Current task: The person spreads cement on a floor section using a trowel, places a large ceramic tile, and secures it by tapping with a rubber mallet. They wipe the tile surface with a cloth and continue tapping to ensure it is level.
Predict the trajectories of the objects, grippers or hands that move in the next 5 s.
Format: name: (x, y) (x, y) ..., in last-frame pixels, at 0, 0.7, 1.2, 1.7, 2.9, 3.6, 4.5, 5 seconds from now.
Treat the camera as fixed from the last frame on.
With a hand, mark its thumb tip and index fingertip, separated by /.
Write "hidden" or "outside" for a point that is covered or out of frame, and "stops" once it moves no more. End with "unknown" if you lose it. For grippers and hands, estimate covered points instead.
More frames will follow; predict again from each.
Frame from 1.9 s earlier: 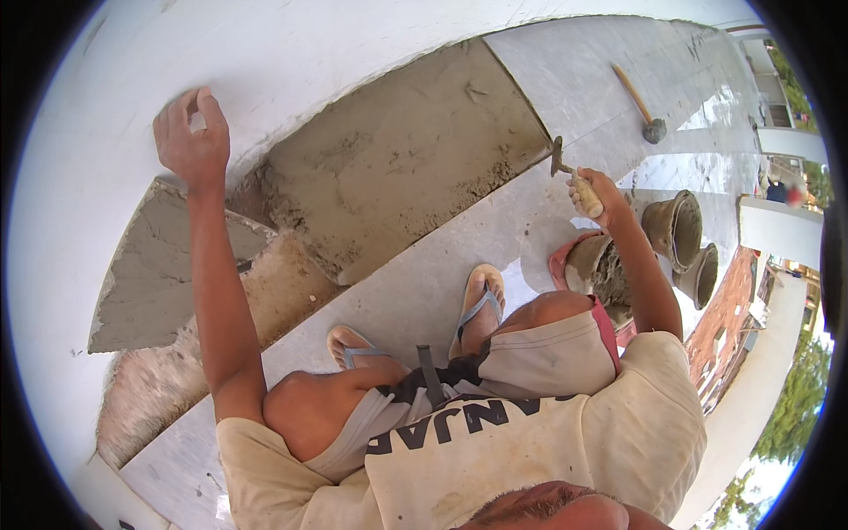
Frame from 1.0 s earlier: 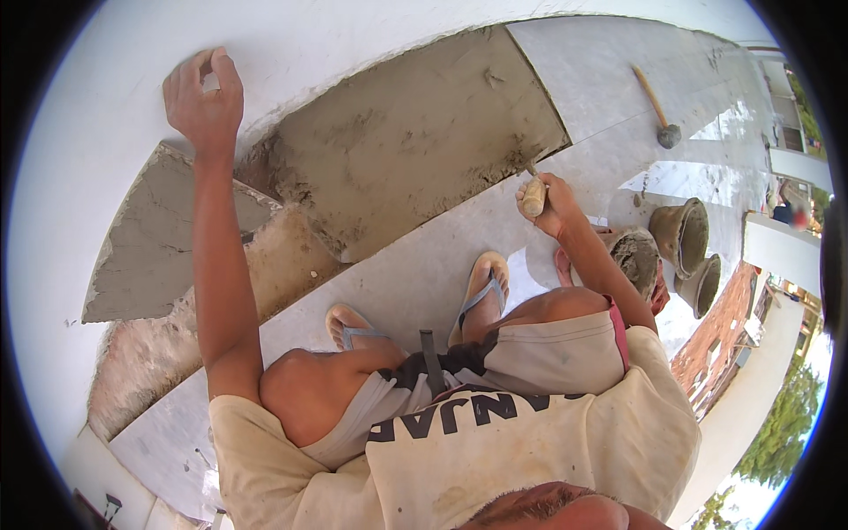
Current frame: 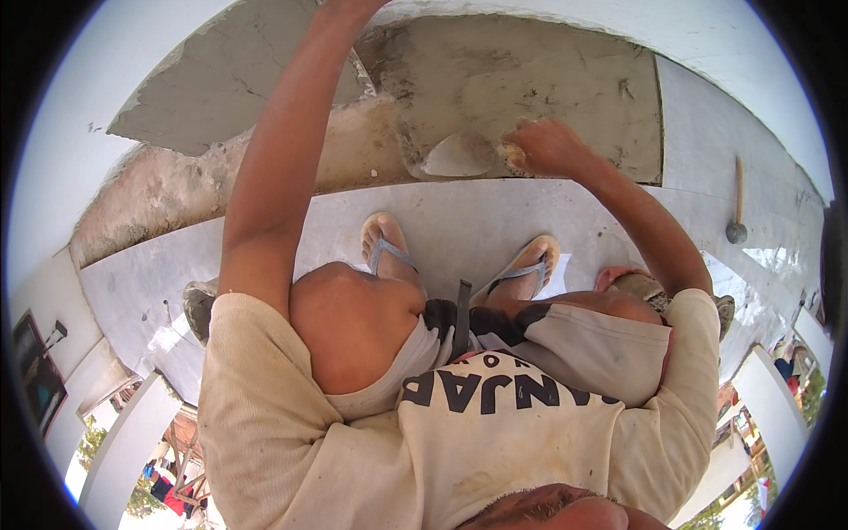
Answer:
steel trowel with wooden handle: (480, 155) (570, 160) (615, 163) (568, 154) (638, 399) hidden hidden hidden
large grey ceramic tile: (223, 77) (223, 77) (223, 77) (223, 77) (249, 77) (260, 75) (235, 97) (247, 151)
left hand: outside outside outside outside (107, 140)/(122, 133) (104, 144)/(116, 137) (103, 172)/(120, 156) (135, 187)/(149, 192)
right hand: (517, 162)/(508, 140) (616, 166)/(598, 156) (651, 174)/(639, 157) (607, 172)/(598, 151) (658, 373)/(667, 368) (396, 12)/(396, 25) (371, 31)/(371, 45) (374, 93)/(373, 100)

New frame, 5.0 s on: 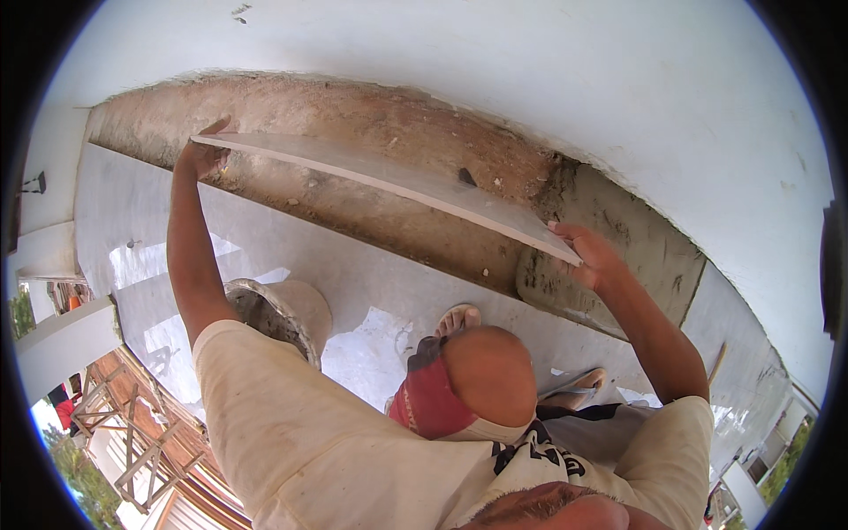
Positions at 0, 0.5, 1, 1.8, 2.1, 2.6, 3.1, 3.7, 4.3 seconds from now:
large grey ceramic tile: (384, 179) (386, 225) (414, 233) (577, 276) (600, 279) (615, 276) (610, 266) (604, 261) (599, 262)
left hand: (224, 118)/(233, 134) (231, 167)/(229, 182) (242, 173)/(225, 187) (443, 228)/(430, 244) (501, 232)/(481, 244) (535, 249)/(517, 259) (525, 242)/(511, 252) (526, 244)/(507, 249) (529, 242)/(505, 238)
right hand: (555, 228)/(548, 230) (524, 265)/(518, 269) (545, 277)/(543, 283) (664, 339)/(658, 340) (674, 344)/(670, 343) (681, 329)/(680, 327) (681, 317)/(681, 316) (678, 317)/(679, 314) (676, 323)/(674, 322)

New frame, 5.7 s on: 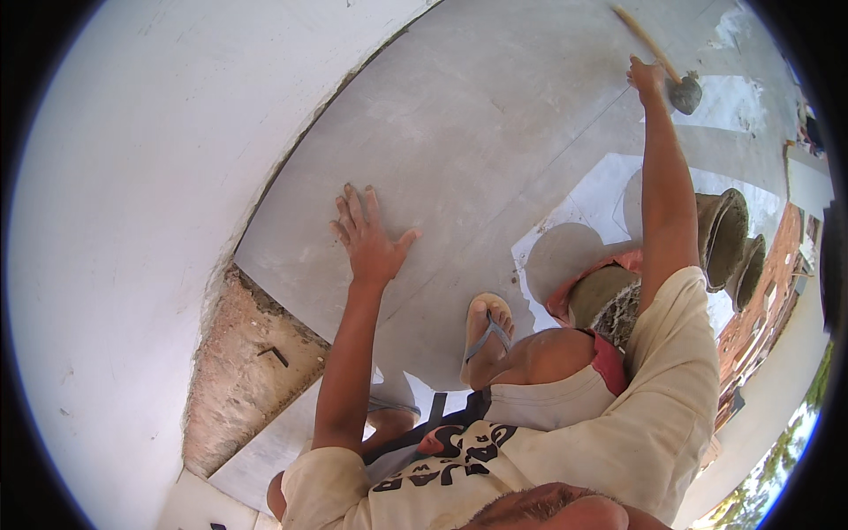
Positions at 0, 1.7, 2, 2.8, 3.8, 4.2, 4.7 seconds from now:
rubber mallet with wooden handle: (668, 66) (469, 169) (484, 141) (453, 165) (484, 157) (346, 301) (312, 311)
left hand: (414, 231)/(367, 190) (425, 242)/(380, 193) (429, 242)/(385, 193) unknown
right hand: (632, 56)/(651, 62) (518, 172)/(526, 152) (521, 163)/(531, 143) (483, 168)/(506, 148) (509, 150)/(536, 134) (423, 258)/(429, 223) (364, 272)/(364, 248)

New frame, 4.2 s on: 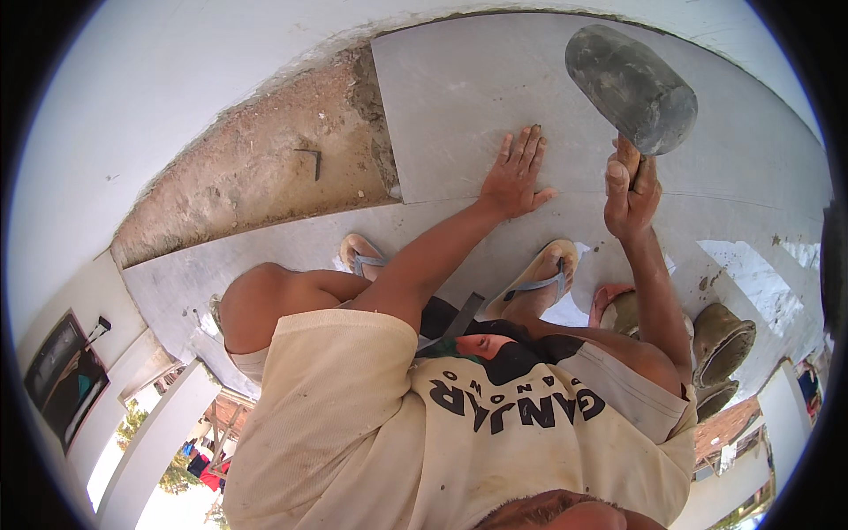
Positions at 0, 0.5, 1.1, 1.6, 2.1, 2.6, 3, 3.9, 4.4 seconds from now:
rubber mallet with wooden handle: (629, 127) (499, 119) (518, 70) (647, 149) (680, 157) (614, 144) (544, 119) (490, 106) (515, 73)
right hand: (607, 162)/(617, 144) (514, 138)/(523, 121) (537, 113)/(558, 99) (640, 186)/(649, 192) (659, 178)/(665, 186) (617, 181)/(629, 184) (557, 153)/(571, 138) (509, 127)/(524, 112) (536, 94)/(551, 80)

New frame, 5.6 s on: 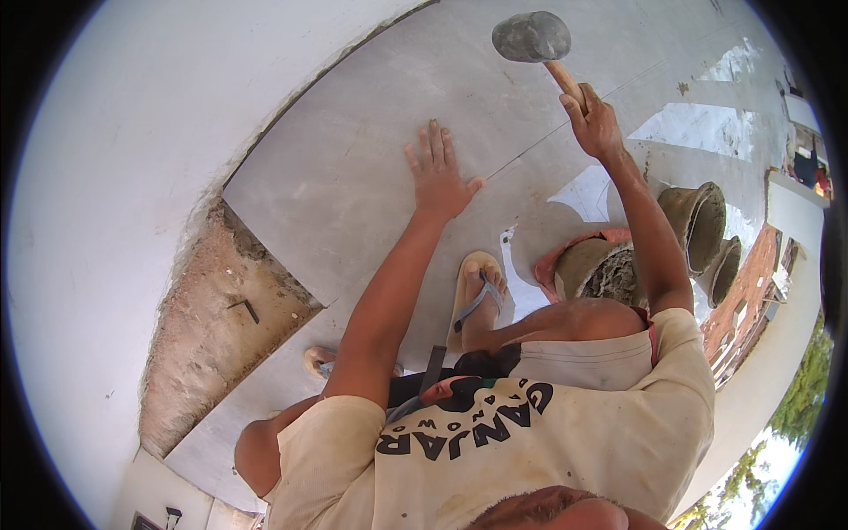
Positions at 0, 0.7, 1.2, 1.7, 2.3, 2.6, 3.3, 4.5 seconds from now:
rubber mallet with wooden handle: (553, 66) (550, 91) (473, 52) (460, 50) (499, 59) (494, 45) (437, 42) (459, 155)
right hand: (560, 103)/(574, 101) (563, 121)/(574, 120) (493, 85)/(509, 81) (486, 78)/(504, 71) (495, 86)/(509, 70) (496, 78)/(510, 65) (461, 84)/(480, 77) (473, 172)/(485, 159)

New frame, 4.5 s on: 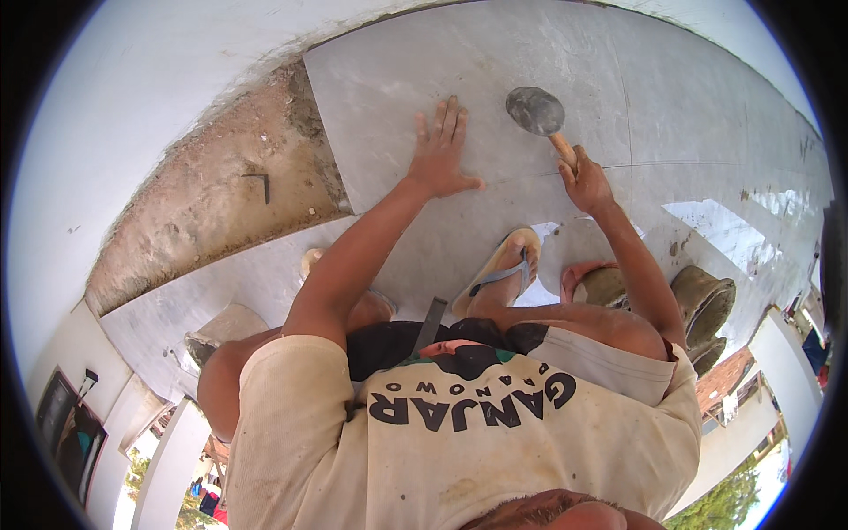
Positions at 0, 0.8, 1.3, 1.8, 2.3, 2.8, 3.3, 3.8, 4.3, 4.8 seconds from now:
rubber mallet with wooden handle: (554, 135) (550, 116) (554, 117) (540, 126) (534, 130) (541, 93) (459, 60) (401, 69) (387, 56) (437, 73)
left hand: (483, 185)/(462, 110) (375, 210)/(376, 138) (352, 214)/(359, 144) (411, 201)/(409, 132) (437, 198)/(421, 125) (469, 188)/(443, 113) (473, 187)/(452, 112) (474, 187)/(453, 115) (471, 187)/(451, 119) (473, 186)/(454, 113)
right hand: (561, 155)/(573, 151) (557, 149)/(574, 145) (557, 152)/(575, 144) (549, 164)/(563, 158) (547, 168)/(560, 161) (550, 131)/(561, 133) (480, 85)/(496, 75) (437, 98)/(451, 82) (414, 82)/(430, 68) (444, 93)/(458, 81)

